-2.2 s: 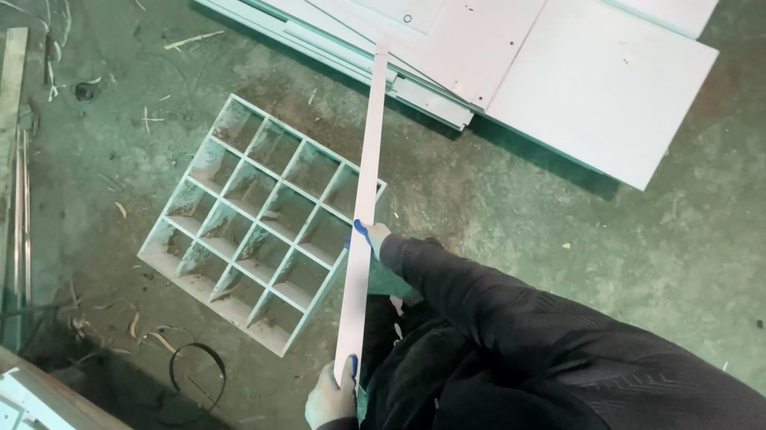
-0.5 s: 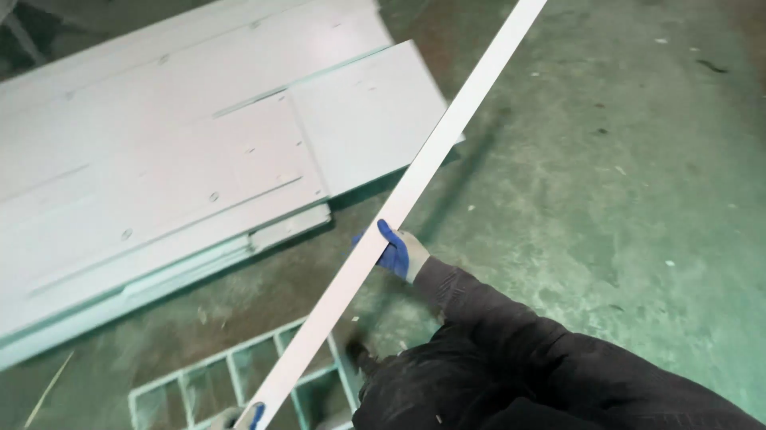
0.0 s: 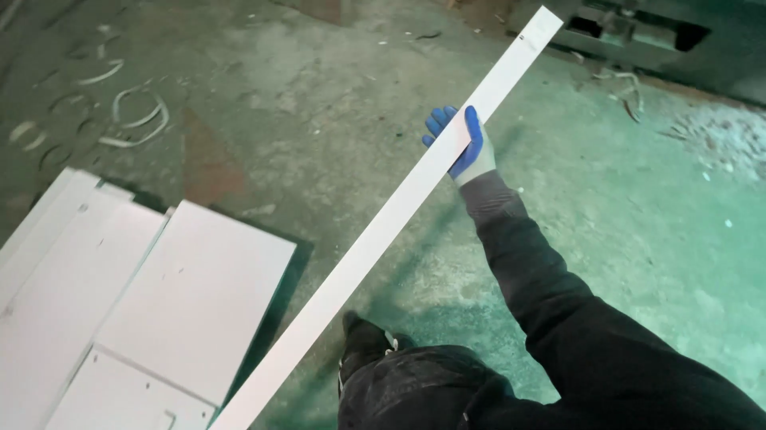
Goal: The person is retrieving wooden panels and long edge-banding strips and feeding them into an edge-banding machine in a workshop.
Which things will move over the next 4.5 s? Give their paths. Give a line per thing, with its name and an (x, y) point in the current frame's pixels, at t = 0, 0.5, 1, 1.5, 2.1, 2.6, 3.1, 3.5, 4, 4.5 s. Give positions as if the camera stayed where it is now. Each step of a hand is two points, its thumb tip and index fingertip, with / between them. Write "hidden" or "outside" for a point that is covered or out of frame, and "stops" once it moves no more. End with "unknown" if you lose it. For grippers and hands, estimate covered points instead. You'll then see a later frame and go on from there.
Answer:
long narrow white wooden strip: (356, 263) (393, 155) (397, 2) outside outside outside outside outside outside outside
right hand: (463, 107)/(441, 108) (509, 89)/(498, 93) (591, 14)/(582, 19) outside outside outside outside outside outside outside

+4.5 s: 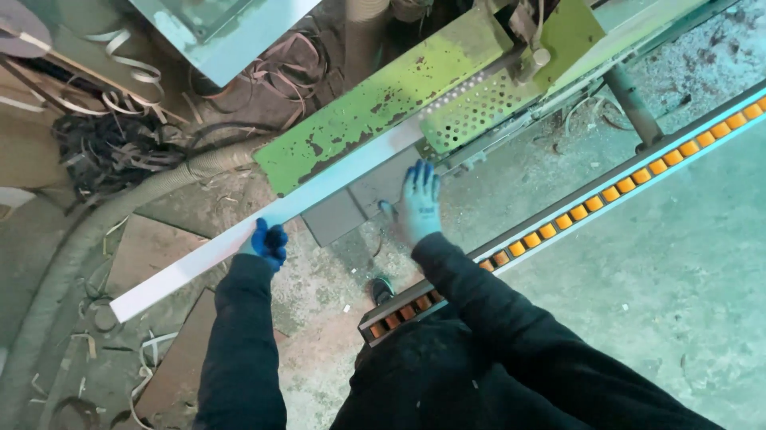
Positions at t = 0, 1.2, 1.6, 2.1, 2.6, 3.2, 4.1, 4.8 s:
long narrow white wooden strip: (321, 185) (364, 165) (368, 160) (390, 144) hidden hidden hidden hidden
left hand: (260, 215)/(276, 227) (311, 211)/(306, 205) (307, 285)/(303, 281) (326, 323)/(323, 316) (426, 285)/(414, 262) (542, 250)/(529, 205) (758, 117)/outside outside
right hand: (381, 199)/(413, 165) (345, 200)/(388, 163) (390, 172)/(428, 142) (413, 258)/(445, 226) (540, 273)/(574, 257) outside outside outside

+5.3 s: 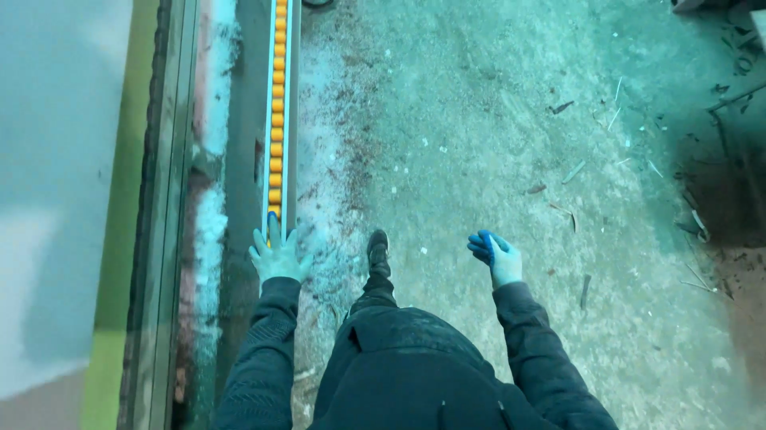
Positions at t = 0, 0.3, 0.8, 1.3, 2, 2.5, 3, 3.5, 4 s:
left hand: (310, 257)/(296, 233) (308, 136)/(297, 120) (309, 35)/(300, 19) outside outside outside outside outside outside
right hand: (487, 232)/(482, 229) (502, 152)/(495, 155) outside/(543, 5) outside outside outside outside outside outside

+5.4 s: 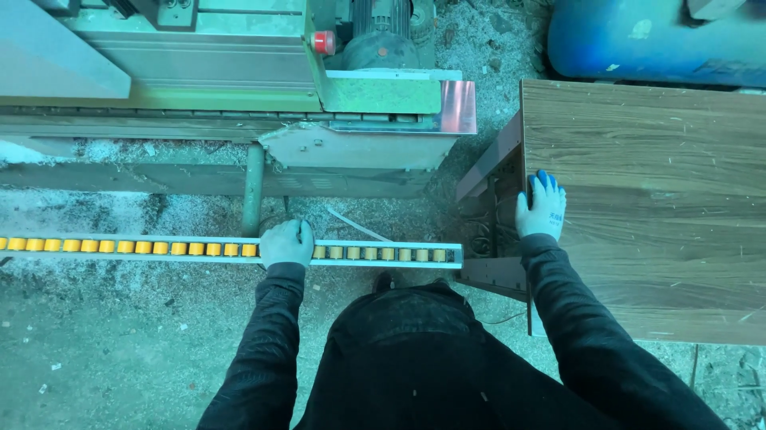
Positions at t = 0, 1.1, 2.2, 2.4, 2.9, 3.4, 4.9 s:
long narrow white wooden strip: (401, 75) (401, 75) (401, 75) (401, 75) (401, 75) (580, 78) outside
left hand: (306, 222)/(300, 230) (305, 220)/(301, 222) (298, 214)/(294, 236) (297, 217)/(292, 234) (300, 218)/(293, 230) (313, 237)/(299, 221) outside
right hand: (520, 192)/(532, 175) (520, 193)/(532, 174) (509, 173)/(523, 153) (506, 171)/(520, 152) (494, 138)/(516, 110) (507, 100)/(504, 68) outside

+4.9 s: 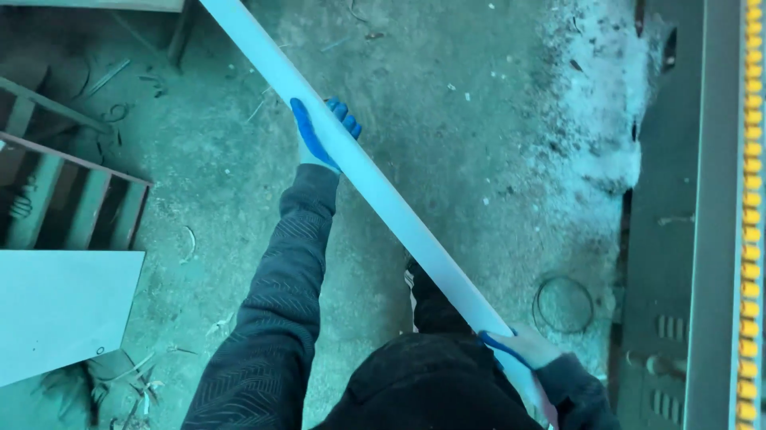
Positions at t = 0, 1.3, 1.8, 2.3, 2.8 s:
long narrow white wooden strip: (365, 177) outside outside outside outside
left hand: (302, 97)/(337, 101) outside outside outside outside
right hand: (471, 335)/(481, 334) outside outside outside outside

